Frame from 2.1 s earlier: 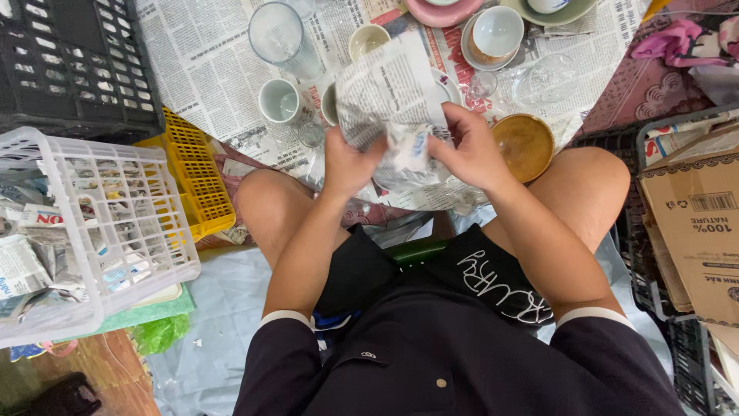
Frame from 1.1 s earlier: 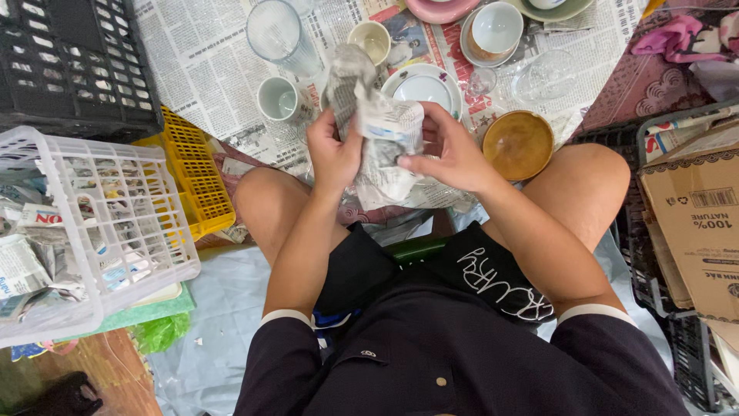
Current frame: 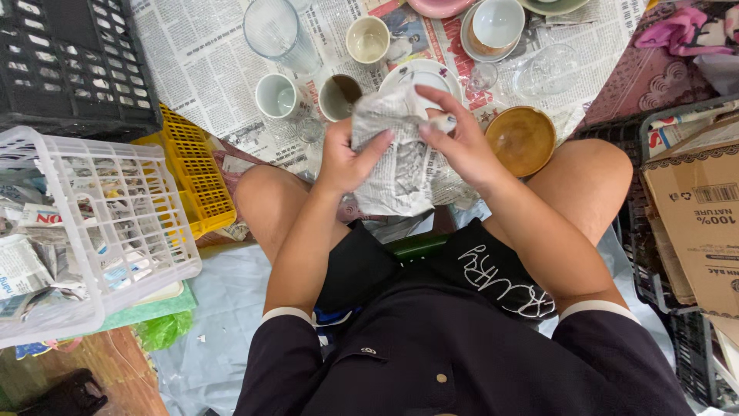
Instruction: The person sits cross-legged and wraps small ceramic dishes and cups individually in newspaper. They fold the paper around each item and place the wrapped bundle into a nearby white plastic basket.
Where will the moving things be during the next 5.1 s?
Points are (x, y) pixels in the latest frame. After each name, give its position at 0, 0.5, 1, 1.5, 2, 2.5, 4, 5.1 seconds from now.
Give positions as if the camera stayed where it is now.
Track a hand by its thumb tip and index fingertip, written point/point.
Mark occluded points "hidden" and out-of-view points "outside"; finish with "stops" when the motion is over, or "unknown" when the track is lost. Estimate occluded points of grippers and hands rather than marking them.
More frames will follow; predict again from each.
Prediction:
newspaper sheet with blue lettering: (395, 150) (417, 128) (391, 129) (380, 128) (396, 130) (409, 138) (396, 128) (411, 148)
left hand: (387, 136)/(389, 127) (400, 143)/(400, 133) (381, 135)/(383, 120) (368, 121)/(369, 110) (379, 135)/(375, 118) (386, 144)/(385, 129) (372, 115)/(373, 116) (387, 127)/(388, 121)
right hand: (421, 130)/(420, 91) (432, 129)/(450, 70) (429, 148)/(422, 93) (414, 140)/(407, 135) (432, 120)/(425, 120) (435, 120)/(425, 109) (417, 127)/(418, 118) (434, 109)/(429, 104)

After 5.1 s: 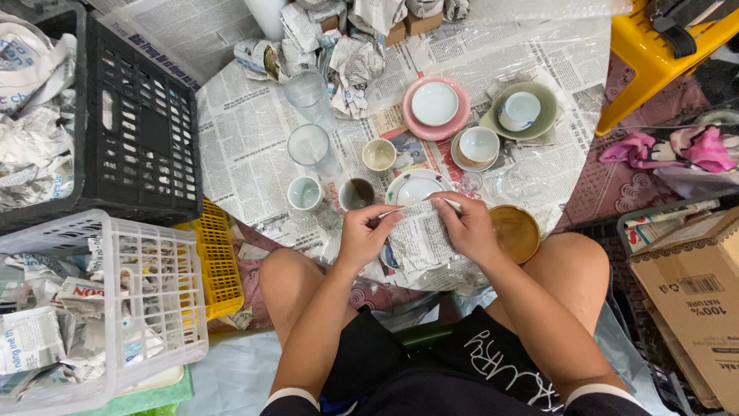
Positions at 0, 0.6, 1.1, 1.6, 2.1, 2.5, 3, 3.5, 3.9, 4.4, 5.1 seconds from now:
newspaper sheet with blue lettering: (418, 233) (417, 219) (411, 210) (413, 217) (416, 230) (423, 228) (435, 220) (435, 227) (416, 227) (415, 221) (412, 230)
left hand: (398, 216)/(399, 211) (396, 217)/(400, 210) (389, 217)/(390, 205) (370, 221)/(386, 220) (393, 241)/(398, 227) (414, 233)/(407, 229) (425, 236)/(416, 236) (427, 240)/(418, 238) (408, 221)/(403, 218) (403, 223)/(401, 210) (391, 225)/(402, 228)
right hand: (436, 202)/(432, 199) (427, 213)/(425, 207) (435, 208)/(430, 202) (446, 206)/(433, 210) (429, 220)/(434, 212) (422, 226)/(416, 208) (443, 200)/(429, 199) (440, 209)/(428, 205) (419, 220)/(424, 216) (424, 220)/(422, 212) (436, 228)/(420, 224)

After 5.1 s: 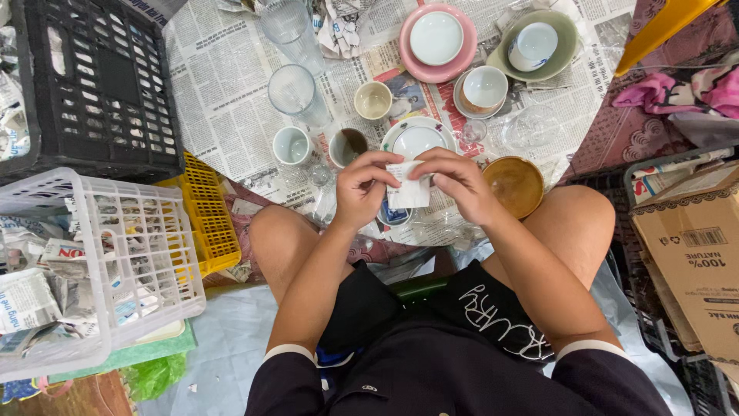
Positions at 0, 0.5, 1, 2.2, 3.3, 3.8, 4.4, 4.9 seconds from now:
newspaper sheet with blue lettering: (408, 185) (407, 178) (406, 174) (405, 168) (93, 346) hidden hidden hidden
left hand: (385, 179)/(396, 183) (397, 172)/(399, 158) (396, 172)/(396, 161) (401, 172)/(399, 162) (114, 343)/(61, 380) (98, 301)/(26, 294) (348, 137)/(328, 93) (384, 133)/(368, 89)
right hand: (435, 183)/(417, 179) (414, 180)/(414, 155) (414, 176)/(411, 173) (417, 170)/(413, 158) (272, 351)/(231, 333) (256, 341)/(215, 320) (373, 155)/(370, 112) outside

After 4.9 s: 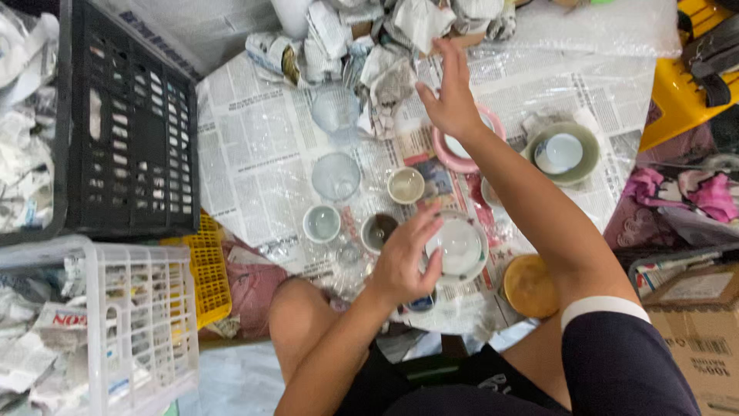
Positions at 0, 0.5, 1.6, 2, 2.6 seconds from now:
crumpled newspaper bundle: (387, 90) (387, 90) (419, 129) (452, 275) (455, 240)
left hand: (441, 251)/(438, 219) (433, 244)/(425, 211) (415, 242)/(403, 209) (426, 263)/(427, 230) (433, 252)/(430, 228)
right hand: (419, 86)/(436, 38) (404, 36)/outside (449, 122)/(454, 92) (479, 265)/(496, 205) (470, 285)/(510, 251)

